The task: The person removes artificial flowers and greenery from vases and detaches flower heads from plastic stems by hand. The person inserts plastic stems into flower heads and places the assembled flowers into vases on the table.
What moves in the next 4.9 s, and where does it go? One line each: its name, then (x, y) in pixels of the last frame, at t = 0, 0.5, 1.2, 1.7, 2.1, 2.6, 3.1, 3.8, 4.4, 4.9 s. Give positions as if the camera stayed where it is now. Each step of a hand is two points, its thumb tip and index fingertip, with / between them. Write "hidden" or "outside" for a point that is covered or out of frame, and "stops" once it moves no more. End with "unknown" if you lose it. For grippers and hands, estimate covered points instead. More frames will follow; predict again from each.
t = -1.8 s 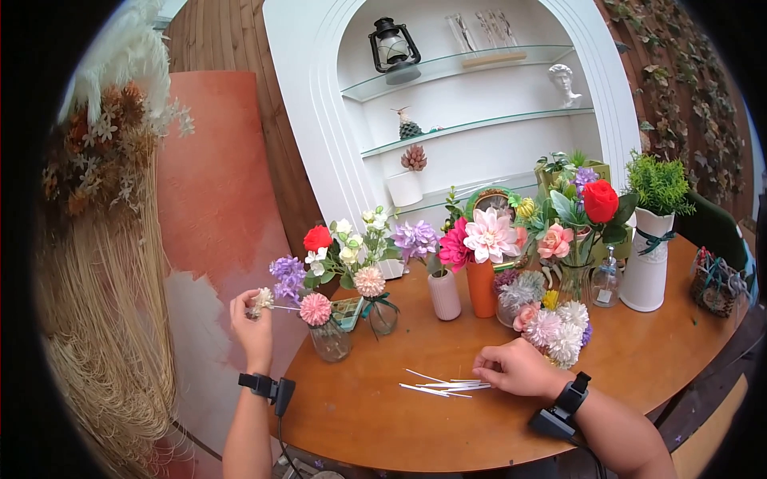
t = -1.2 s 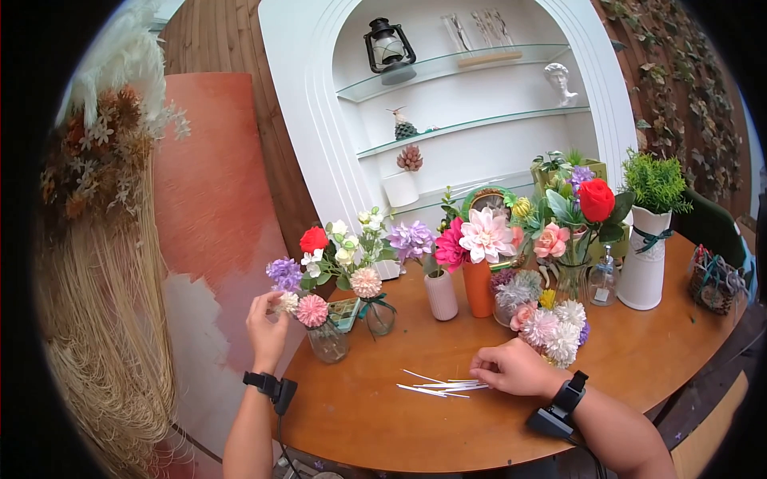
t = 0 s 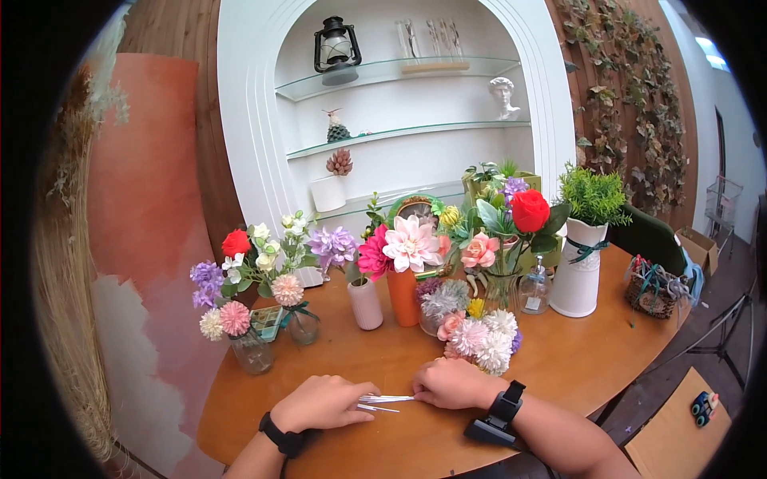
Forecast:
pale pink pompom flower head: (469, 336) (469, 336) (434, 314) (369, 373) (359, 356) (352, 354) (343, 350) stops
white plastic stem: hidden hidden hidden hidden hidden (386, 383) (384, 357) (368, 372) stops
left hand: (370, 418)/(371, 398) (380, 408)/(377, 398) (364, 364)/(370, 373) (371, 368)/(384, 350) (360, 363)/(362, 338) (356, 357)/(355, 342) (349, 354)/(345, 344) stops
right hand: (420, 398)/(426, 392) (409, 377)/(418, 372) (436, 329)/(435, 306) (392, 381)/(388, 366) (417, 396)/(423, 385) (414, 385)/(423, 381) (406, 379)/(403, 375) (401, 390)/(384, 385) stops

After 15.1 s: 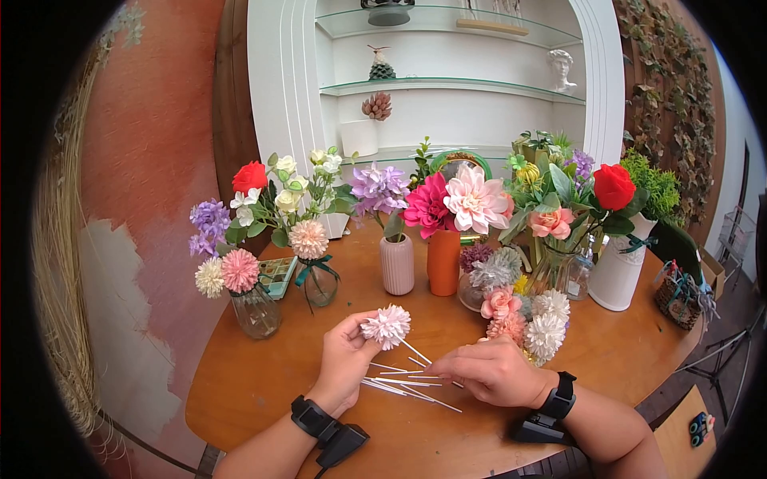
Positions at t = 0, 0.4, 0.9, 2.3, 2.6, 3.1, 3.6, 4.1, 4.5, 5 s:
white plastic stem: (418, 353) (419, 354) (419, 359) (432, 335) (436, 340) (436, 347) (437, 348) (436, 349) (435, 342) (432, 338)
left hand: (383, 337)/(382, 312) (383, 337)/(383, 313) (386, 338)/(385, 315) (386, 333)/(386, 319) (390, 338)/(392, 323) (391, 341)/(394, 328) (392, 342)/(396, 330) (392, 340)/(395, 327) (390, 331)/(390, 317) (384, 327)/(383, 309)
right hand: (452, 378)/(435, 368) (450, 378)/(435, 368) (449, 383)/(432, 374) (457, 344)/(458, 336) (459, 347)/(468, 341) (457, 354)/(466, 347) (457, 356)/(467, 348) (455, 357)/(463, 350) (454, 353)/(463, 346) (456, 351)/(465, 344)

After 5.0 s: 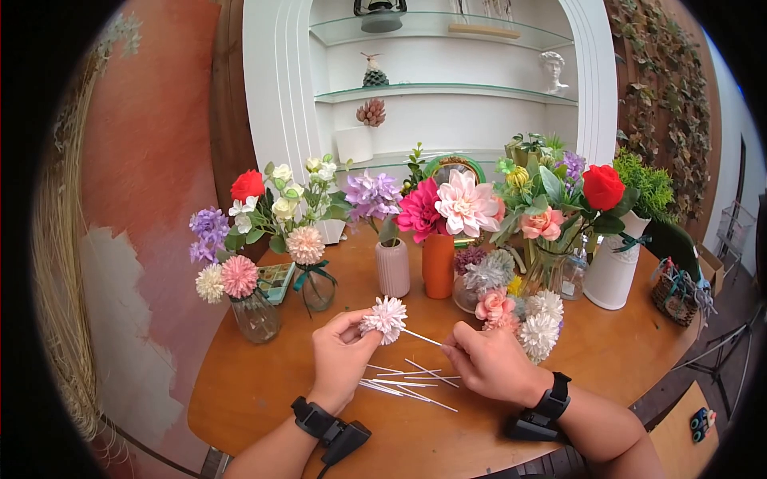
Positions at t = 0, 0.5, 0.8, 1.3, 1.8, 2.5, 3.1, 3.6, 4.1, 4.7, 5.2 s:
pale pink pompom flower head: (385, 320) (392, 329) (393, 330) (397, 311) (395, 320) (435, 342) (451, 330) (444, 277) (399, 253) (377, 244) (377, 279)
white plastic stem: (425, 339) (427, 348) (429, 348) (435, 330) (421, 358) (415, 368) (414, 343) (404, 282) hidden hidden hidden
left hand: (379, 329)/(378, 312) (385, 339)/(384, 322) (386, 341)/(386, 324) (393, 332)/(381, 301) (417, 348)/(423, 337) (426, 373)/(426, 367) (406, 349)/(408, 339) (357, 309)/(365, 309) (352, 306)/(363, 307) (354, 306)/(366, 313) (355, 307)/(366, 313)
right hand: (449, 351)/(458, 345) (446, 360)/(456, 353) (446, 360)/(455, 353) (451, 340)/(456, 336) (428, 367)/(425, 354) (453, 356)/(454, 336) (462, 345)/(460, 323) (459, 298)/(456, 277) (420, 270)/(408, 249) (393, 258)/(386, 242) (399, 281)/(401, 272)

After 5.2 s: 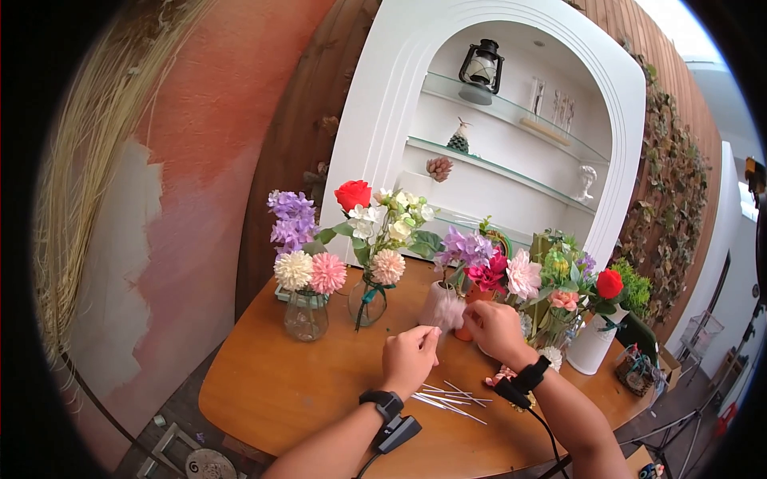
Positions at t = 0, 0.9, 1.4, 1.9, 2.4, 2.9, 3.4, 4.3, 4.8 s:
pale pink pompom flower head: (448, 311) (442, 351) (478, 284) (461, 277) (448, 283) stops
white plastic stem: hidden hidden hidden hidden hidden (458, 389) (468, 376) hidden hidden
left hand: (437, 329)/(438, 336) (426, 326)/(426, 332) (428, 326)/(427, 331) (429, 326)/(430, 330) (430, 326)/(430, 331) (435, 330)/(436, 336) (446, 342)/(445, 349) stops
right hand: (469, 317)/(469, 310) (449, 358)/(443, 338) (479, 284)/(478, 277) (465, 271)/(471, 273) (457, 292)/(459, 290) (474, 397)/(484, 389) (487, 391)/(489, 389) (538, 337)/(536, 333) (534, 340)/(532, 344)

